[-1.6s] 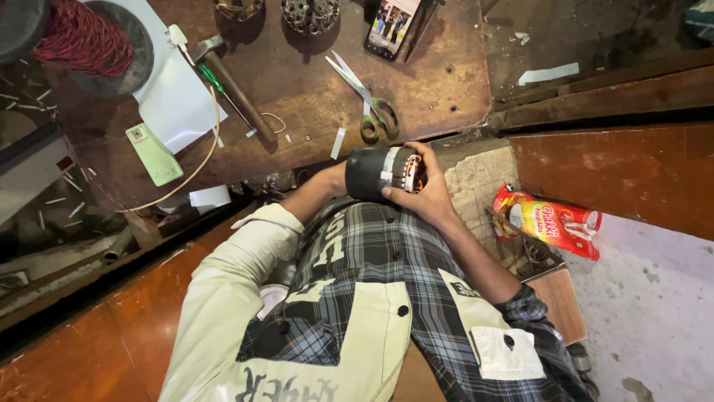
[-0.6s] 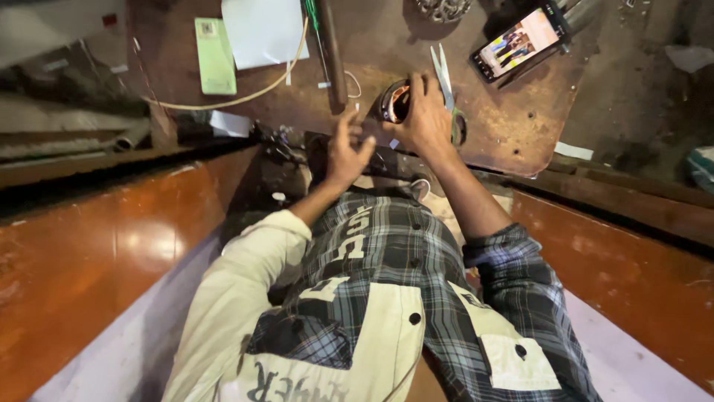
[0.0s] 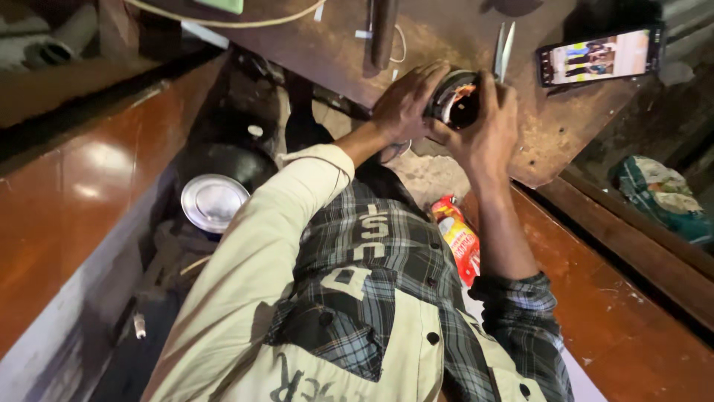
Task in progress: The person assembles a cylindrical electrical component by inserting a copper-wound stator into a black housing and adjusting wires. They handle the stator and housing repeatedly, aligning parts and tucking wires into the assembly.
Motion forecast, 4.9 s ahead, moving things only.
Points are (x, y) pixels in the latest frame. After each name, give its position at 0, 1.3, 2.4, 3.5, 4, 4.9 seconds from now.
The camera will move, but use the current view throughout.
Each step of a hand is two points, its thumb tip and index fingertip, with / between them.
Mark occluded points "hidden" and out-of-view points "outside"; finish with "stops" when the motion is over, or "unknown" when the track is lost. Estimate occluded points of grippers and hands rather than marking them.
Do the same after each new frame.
black cylindrical housing with copper-wound stator: (455, 102) (457, 102) (464, 100) (440, 110) (434, 106) (467, 110)
left hand: (440, 122)/(440, 68) (445, 134)/(446, 66) (453, 122)/(454, 70) (458, 81)/(456, 83) (451, 76)/(447, 77) (468, 148)/(501, 97)
right hand: (430, 129)/(485, 73) (436, 127)/(490, 73) (445, 125)/(486, 69) (469, 116)/(455, 106) (459, 111)/(451, 102) (443, 130)/(465, 107)

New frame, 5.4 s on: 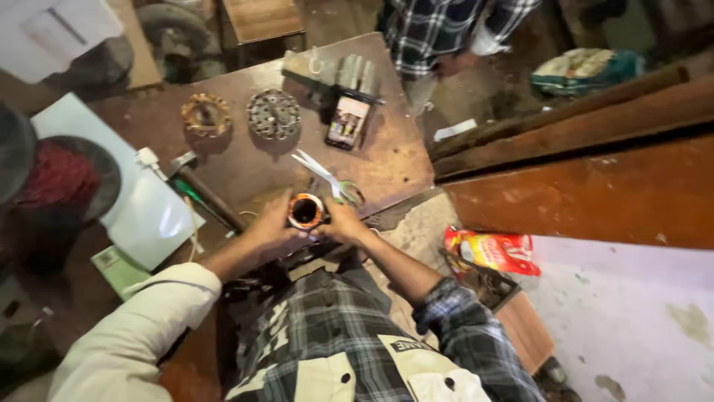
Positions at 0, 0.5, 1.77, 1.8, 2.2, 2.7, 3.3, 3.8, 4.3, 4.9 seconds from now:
black cylindrical housing with copper-wound stator: (306, 212) (312, 216) (318, 217) (313, 211) (310, 206) (314, 201) (321, 196) (316, 206) stops
left hand: (307, 237)/(297, 196) (317, 236)/(298, 193) (316, 234)/(305, 189) (313, 236)/(303, 189) (298, 182)/(303, 181) (309, 177)/(309, 177) (313, 219)/(293, 187) (325, 223)/(303, 195) (294, 212)/(291, 198) (298, 204)/(297, 194)
right hand: (318, 238)/(325, 208) (318, 238)/(328, 202) (334, 227)/(332, 197) (333, 226)/(331, 198) (330, 187)/(325, 192) (331, 185)/(330, 187) (330, 218)/(337, 189) (320, 228)/(336, 185) (337, 208)/(335, 196) (334, 190)/(331, 194)

